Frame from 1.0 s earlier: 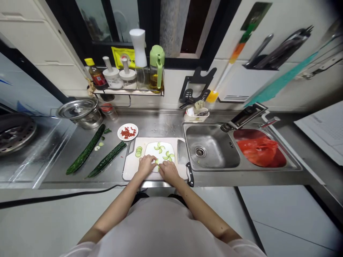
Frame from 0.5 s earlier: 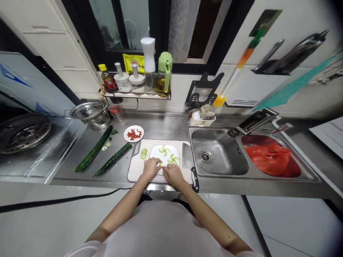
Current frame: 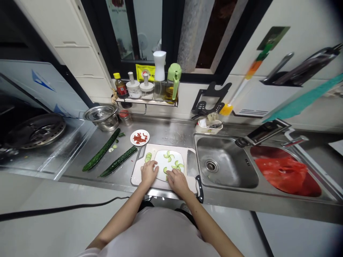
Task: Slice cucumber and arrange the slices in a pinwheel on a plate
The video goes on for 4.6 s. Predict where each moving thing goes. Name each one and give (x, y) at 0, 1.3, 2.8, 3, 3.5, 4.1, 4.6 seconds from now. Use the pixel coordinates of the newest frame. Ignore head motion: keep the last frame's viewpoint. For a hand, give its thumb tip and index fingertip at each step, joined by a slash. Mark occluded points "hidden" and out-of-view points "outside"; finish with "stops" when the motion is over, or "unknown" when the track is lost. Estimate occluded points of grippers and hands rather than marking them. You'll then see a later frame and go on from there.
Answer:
cucumber slice: (147, 160) hidden (163, 159) stops
right hand: (168, 176)/(166, 172) (175, 168)/(171, 168) (166, 160)/(165, 161) stops

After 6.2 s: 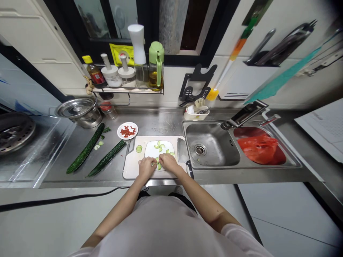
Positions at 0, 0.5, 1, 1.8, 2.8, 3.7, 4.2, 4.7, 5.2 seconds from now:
left hand: (155, 164)/(156, 163) (157, 161)/(157, 162) (157, 161)/(156, 162) (157, 161)/(157, 162) (157, 162)/(157, 162) (157, 161)/(157, 161) (157, 161)/(157, 161) (146, 155)/(145, 152) (139, 151)/(137, 149)
right hand: (160, 159)/(160, 161) (161, 160)/(160, 160) (160, 160)/(161, 160) (164, 160)/(164, 162) (169, 161)/(168, 161) (162, 166)/(162, 168) (163, 163)/(162, 165) (167, 161)/(165, 162) (168, 162)/(166, 161)

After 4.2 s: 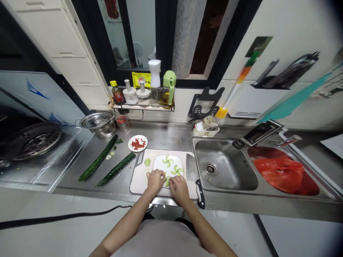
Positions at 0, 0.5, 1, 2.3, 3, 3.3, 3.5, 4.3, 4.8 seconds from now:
cucumber slice: (147, 163) (147, 163) (147, 162) (164, 165) (164, 165) (163, 164) (162, 164) (161, 166) (160, 166)
left hand: (164, 177)/(164, 177) (153, 169)/(153, 166) (147, 164)/(144, 162) (163, 165)/(161, 163) (163, 160)/(164, 162) (162, 162)/(161, 158) (163, 163)/(159, 156) (161, 164)/(158, 156) (160, 164)/(158, 157)
right hand: (171, 180)/(169, 182) (175, 178)/(173, 179) (176, 179)/(174, 178) (167, 164)/(165, 162) (166, 163)/(165, 164) (166, 164)/(164, 165) (165, 165)/(163, 165) (164, 166)/(162, 168) (162, 167)/(161, 168)

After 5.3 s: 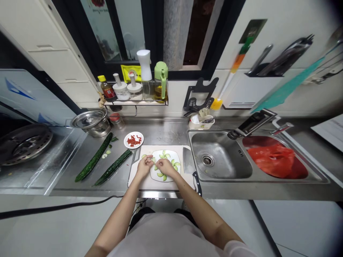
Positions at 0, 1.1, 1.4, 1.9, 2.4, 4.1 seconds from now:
right hand: (157, 164)/(157, 167) (158, 165)/(156, 164) (157, 167)/(156, 166) (157, 167)/(156, 166) (157, 167)/(156, 165) (169, 164)/(166, 164)

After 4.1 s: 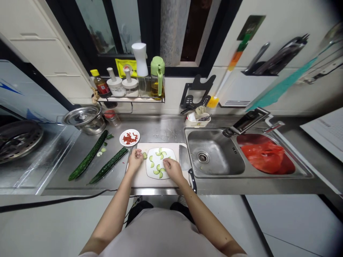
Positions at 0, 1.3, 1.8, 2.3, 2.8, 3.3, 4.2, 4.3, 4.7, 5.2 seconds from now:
right hand: (165, 162)/(162, 161) (156, 159)/(155, 160) (156, 161)/(154, 163) (155, 163)/(155, 163) (154, 160)/(154, 160) stops

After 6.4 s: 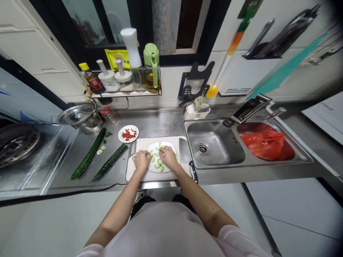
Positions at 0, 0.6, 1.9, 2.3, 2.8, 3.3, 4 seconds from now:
small red chili piece: hidden hidden hidden hidden (132, 129) (132, 129) (141, 127)
left hand: (151, 155)/(149, 155) (150, 155)/(149, 155) (142, 161)/(143, 159) (143, 163)/(144, 161) (139, 165)/(140, 163) (137, 165)/(138, 164) (142, 159)/(142, 157)
right hand: (161, 152)/(160, 151) (175, 157)/(173, 158) (161, 148)/(159, 149) (140, 133)/(139, 134) (136, 132)/(135, 133) (134, 131)/(133, 132) (140, 126)/(140, 127)

